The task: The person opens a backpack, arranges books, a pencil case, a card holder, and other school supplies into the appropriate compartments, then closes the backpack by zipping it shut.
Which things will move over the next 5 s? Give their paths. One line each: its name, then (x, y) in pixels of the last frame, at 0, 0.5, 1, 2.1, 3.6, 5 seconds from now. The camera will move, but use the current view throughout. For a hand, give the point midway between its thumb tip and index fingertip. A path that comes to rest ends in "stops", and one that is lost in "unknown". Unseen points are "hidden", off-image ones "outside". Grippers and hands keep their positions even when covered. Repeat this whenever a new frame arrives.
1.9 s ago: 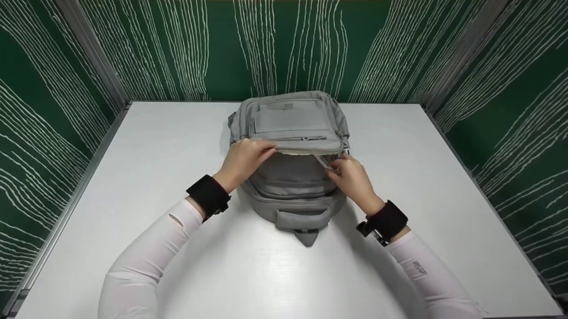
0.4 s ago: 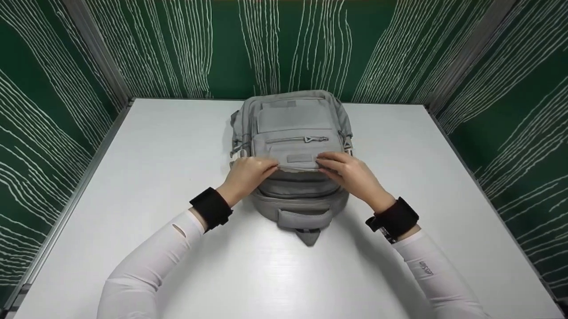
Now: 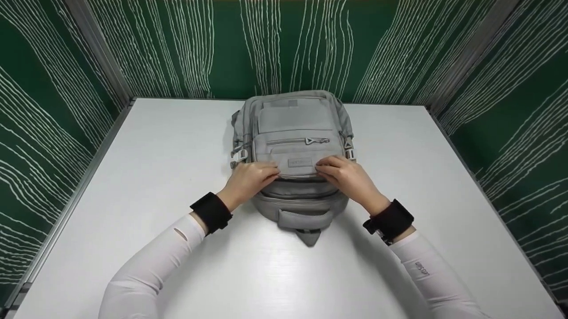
left hand: (290, 172) (258, 142) (259, 144) (266, 172) (288, 190) (283, 186)
right hand: (329, 170) (329, 172) (329, 173) (330, 173) (338, 166) (303, 172)

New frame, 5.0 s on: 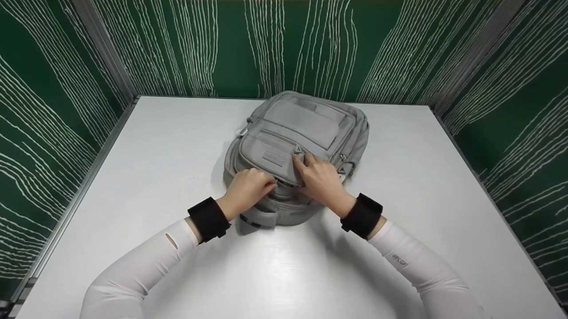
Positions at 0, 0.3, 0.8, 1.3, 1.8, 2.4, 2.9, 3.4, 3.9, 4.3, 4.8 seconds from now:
left hand: (286, 185) (289, 188) (289, 191) (289, 192) (284, 186) (271, 179) (278, 181) (297, 182) (307, 183) (288, 154) (275, 144)
right hand: (306, 171) (299, 169) (310, 167) (327, 150) (325, 150) (317, 153) (309, 158) stops

